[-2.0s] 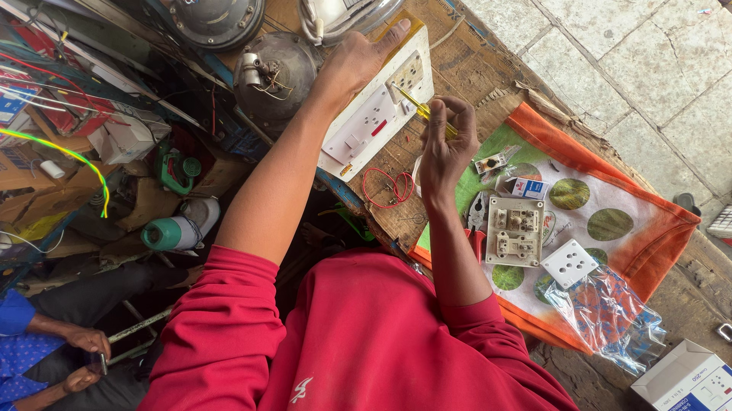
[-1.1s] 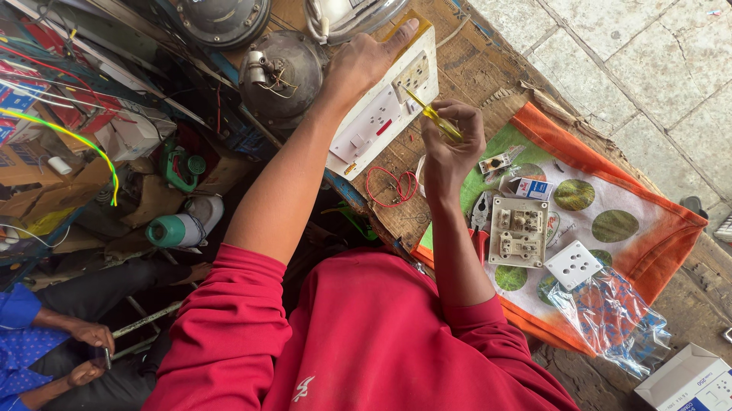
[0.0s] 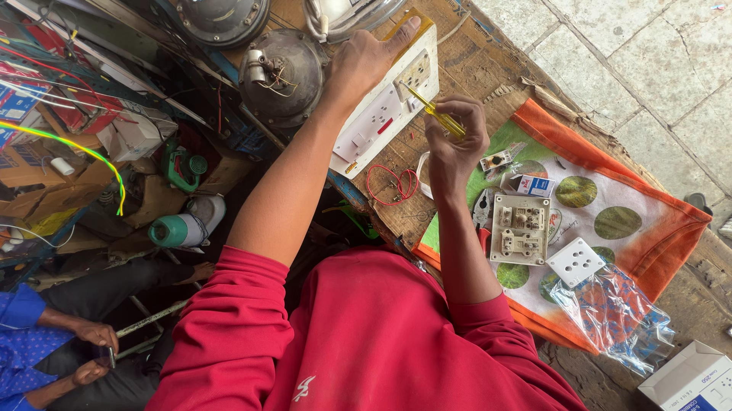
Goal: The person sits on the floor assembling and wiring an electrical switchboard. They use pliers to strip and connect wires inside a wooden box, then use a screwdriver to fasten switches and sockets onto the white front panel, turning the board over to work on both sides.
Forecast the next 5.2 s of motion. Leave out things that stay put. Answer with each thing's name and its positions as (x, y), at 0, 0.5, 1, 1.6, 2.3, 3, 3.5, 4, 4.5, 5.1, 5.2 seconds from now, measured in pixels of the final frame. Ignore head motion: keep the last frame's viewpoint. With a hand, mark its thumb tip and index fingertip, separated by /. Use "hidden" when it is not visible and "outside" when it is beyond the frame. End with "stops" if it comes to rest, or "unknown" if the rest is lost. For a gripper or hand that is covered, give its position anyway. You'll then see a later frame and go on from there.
yellow screwdriver: (433, 111) (433, 111) (435, 110) (433, 114) (439, 113) (428, 102) (440, 120) (434, 116) (429, 122) stops
left hand: (415, 30)/(383, 71) (414, 30)/(386, 71) (414, 31)/(395, 71) (416, 26)/(383, 66) (416, 29)/(383, 70) (404, 27)/(381, 70) (405, 18)/(397, 53) (401, 23)/(386, 41) (403, 22)/(396, 44) (404, 25)/(397, 40) (398, 24)/(395, 48)
right hand: (428, 108)/(441, 106) (441, 107)/(450, 100) (430, 109)/(446, 105) (435, 107)/(448, 102) (447, 109)/(470, 101) (406, 88)/(409, 87) (447, 114)/(456, 104) (438, 118)/(443, 110) (436, 121)/(430, 123) (425, 126)/(428, 117) (421, 126)/(426, 113)

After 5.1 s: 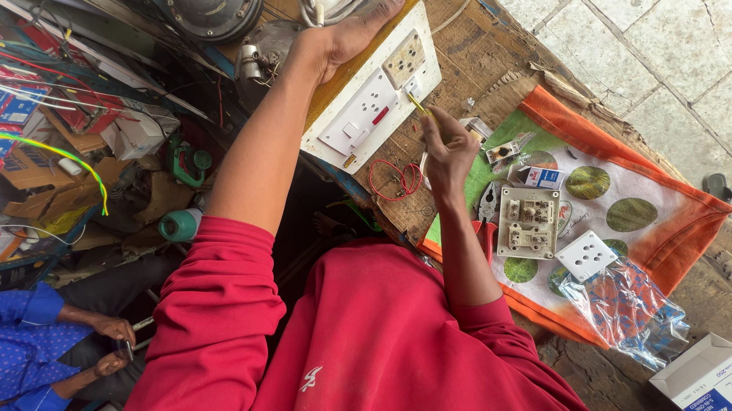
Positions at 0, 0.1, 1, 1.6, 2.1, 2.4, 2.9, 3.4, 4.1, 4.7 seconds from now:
yellow screwdriver: (426, 113) (428, 117) (434, 112) (434, 112) (437, 111) (434, 111) (433, 112) (434, 111) (425, 112) (434, 98)
left hand: (400, 10)/(395, 26) (394, 9)/(393, 35) (388, 14)/(392, 47) (389, 12)/(390, 46) (392, 11)/(390, 46) (391, 11)/(391, 43) (390, 10)/(388, 32) (391, 9)/(390, 36) (389, 11)/(388, 41) (390, 12)/(394, 42)
right hand: (426, 118)/(429, 108) (422, 118)/(427, 104) (430, 112)/(444, 110) (436, 110)/(444, 107) (433, 109)/(445, 110) (438, 108)/(446, 108) (426, 110)/(436, 115) (439, 103)/(442, 102) (435, 108)/(432, 103) (405, 99)/(410, 100)

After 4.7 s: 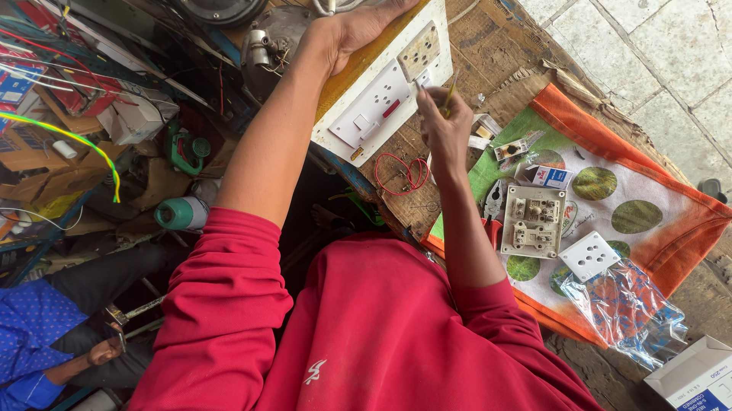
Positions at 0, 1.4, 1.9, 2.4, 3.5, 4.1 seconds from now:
yellow screwdriver: (448, 96) (427, 102) (444, 88) (443, 87) (451, 93) (451, 93)
left hand: (411, 7)/(409, 37) (416, 7)/(418, 41) (417, 6)/(422, 31) (416, 5)/(421, 18) (416, 4)/(421, 28) (414, 5)/(418, 21)
right hand: (420, 97)/(423, 97) (416, 87)/(417, 84) (418, 82)/(415, 84) (418, 76)/(417, 83) stops

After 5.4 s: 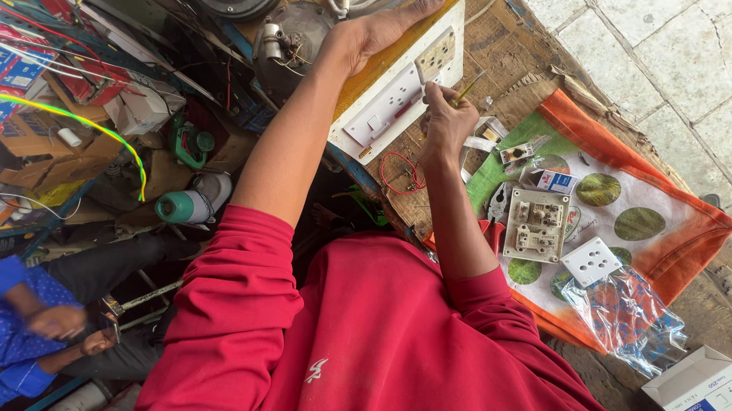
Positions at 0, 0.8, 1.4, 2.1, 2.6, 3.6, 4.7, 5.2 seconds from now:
yellow screwdriver: (463, 92) (461, 93) (465, 93) (482, 90) (485, 98) (489, 97) (484, 94) (493, 93)
left hand: (434, 11)/(431, 37) (434, 12)/(433, 30) (424, 6)/(422, 42) (442, 14)/(429, 44) (441, 13)/(434, 26) (437, 13)/(439, 27) (439, 9)/(439, 29) (439, 9)/(440, 22)
right hand: (431, 82)/(430, 88) (436, 98)/(452, 76) (451, 90)/(463, 70) (471, 87)/(472, 76) (476, 94)/(479, 86) (480, 96)/(495, 88) (488, 92)/(498, 94) (487, 92)/(501, 95)

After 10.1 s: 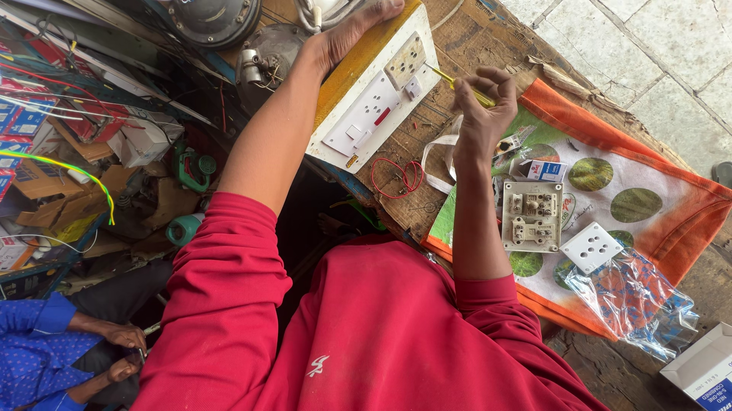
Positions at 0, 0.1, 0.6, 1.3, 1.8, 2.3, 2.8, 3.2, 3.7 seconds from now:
yellow screwdriver: (460, 86) (465, 82) (463, 92) (435, 84) (434, 85) (414, 80) (416, 88) (488, 77) (473, 182)
beige five-pin socket: (406, 60) (406, 63) (407, 63) (400, 58) (401, 56) (408, 63) (407, 60) (471, 51) (463, 144)
left hand: (395, 11)/(407, 19) (397, 14)/(407, 19) (397, 13)/(409, 30) (381, 5)/(399, 14) (386, 0)/(404, 22) outside/(415, 25) (396, 9)/(414, 36) outside/(399, 26) (390, 16)/(409, 28)
right hand: (460, 80)/(475, 75) (462, 82)/(484, 71) (441, 91)/(445, 79) (417, 82)/(424, 53) (398, 80)/(437, 38) (396, 86)/(427, 29) (400, 88)/(431, 39) (453, 70)/(467, 45) (482, 149)/(464, 133)

